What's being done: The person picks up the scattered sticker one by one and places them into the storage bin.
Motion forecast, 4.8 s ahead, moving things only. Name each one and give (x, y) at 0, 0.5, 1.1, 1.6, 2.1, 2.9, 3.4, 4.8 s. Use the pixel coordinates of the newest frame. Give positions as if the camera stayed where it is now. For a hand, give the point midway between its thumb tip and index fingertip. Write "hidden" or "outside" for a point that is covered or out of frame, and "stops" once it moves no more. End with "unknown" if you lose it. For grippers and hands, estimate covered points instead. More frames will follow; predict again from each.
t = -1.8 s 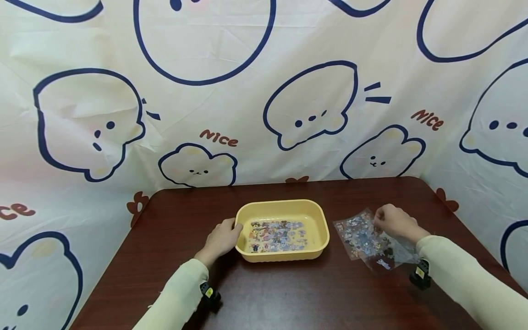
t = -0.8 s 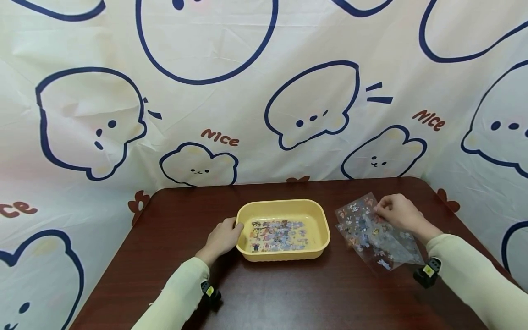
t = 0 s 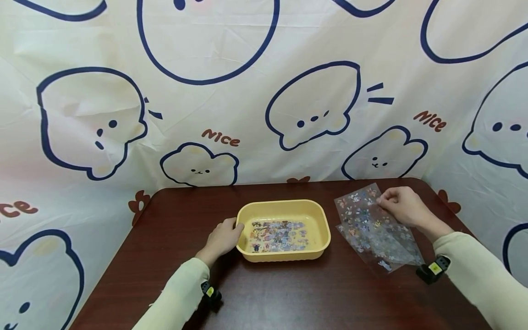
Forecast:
clear sticker sheet: (364, 214) (357, 210) (348, 210) (342, 212) (333, 214) (318, 220) (310, 223) (294, 232)
right hand: (373, 203) (368, 201) (358, 203) (350, 205) (341, 207) (329, 213) (320, 213) (305, 220)

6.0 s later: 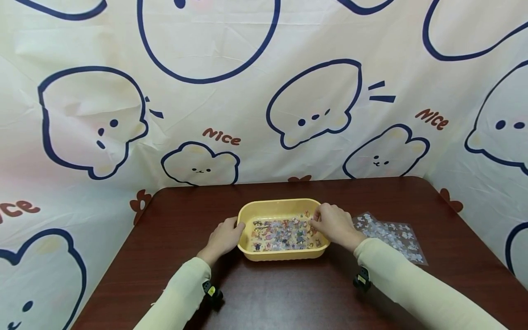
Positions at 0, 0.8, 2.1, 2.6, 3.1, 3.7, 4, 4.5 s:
clear sticker sheet: (293, 233) (282, 234) stops
right hand: (307, 223) (305, 221) (331, 217) (348, 216) (362, 225) (364, 244) stops

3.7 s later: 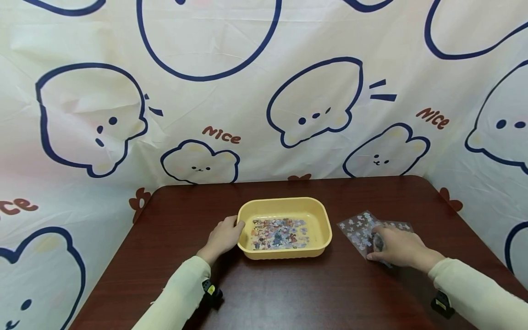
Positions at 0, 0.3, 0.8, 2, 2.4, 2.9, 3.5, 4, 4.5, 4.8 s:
clear sticker sheet: (370, 238) (372, 237) (371, 236) (372, 237) (375, 235) (382, 229) (379, 223) (374, 214) (367, 208) (361, 208)
right hand: (364, 243) (364, 247) (364, 244) (372, 245) (378, 242) (383, 224) (379, 212) (377, 205) (373, 201) (367, 201)

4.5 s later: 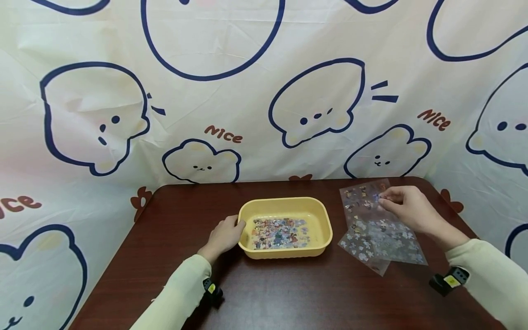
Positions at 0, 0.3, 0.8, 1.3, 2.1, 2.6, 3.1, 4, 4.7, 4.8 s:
clear sticker sheet: (369, 207) (363, 208) (353, 212) (340, 209) (318, 217) (305, 221) (296, 226) (289, 231) (283, 233) (282, 233)
right hand: (374, 202) (368, 201) (357, 206) (342, 204) (320, 209) (310, 212) (301, 217) (297, 219) stops

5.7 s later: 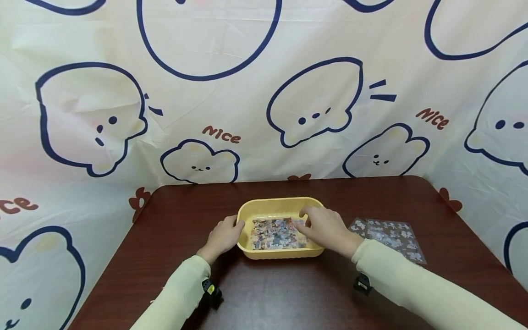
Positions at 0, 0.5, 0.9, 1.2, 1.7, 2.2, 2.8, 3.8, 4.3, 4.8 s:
clear sticker sheet: (359, 229) (359, 229) (359, 229) (359, 229) (359, 229) (359, 229) (359, 229) (367, 243) (367, 239) (368, 238)
right hand: (292, 221) (297, 224) (304, 226) (311, 228) (323, 227) (342, 227) (361, 233) (373, 243) (374, 241) (368, 249)

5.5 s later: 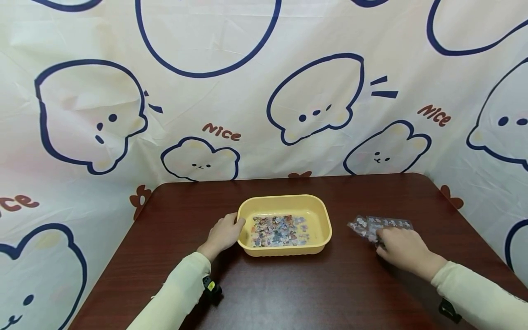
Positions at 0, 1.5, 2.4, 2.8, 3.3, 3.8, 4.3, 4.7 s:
clear sticker sheet: (374, 232) (372, 215) (357, 206) (353, 204) (345, 203) (331, 204) (316, 208) (306, 209)
right hand: (376, 247) (377, 218) (367, 208) (361, 204) (350, 205) (336, 205) (319, 209) (308, 211)

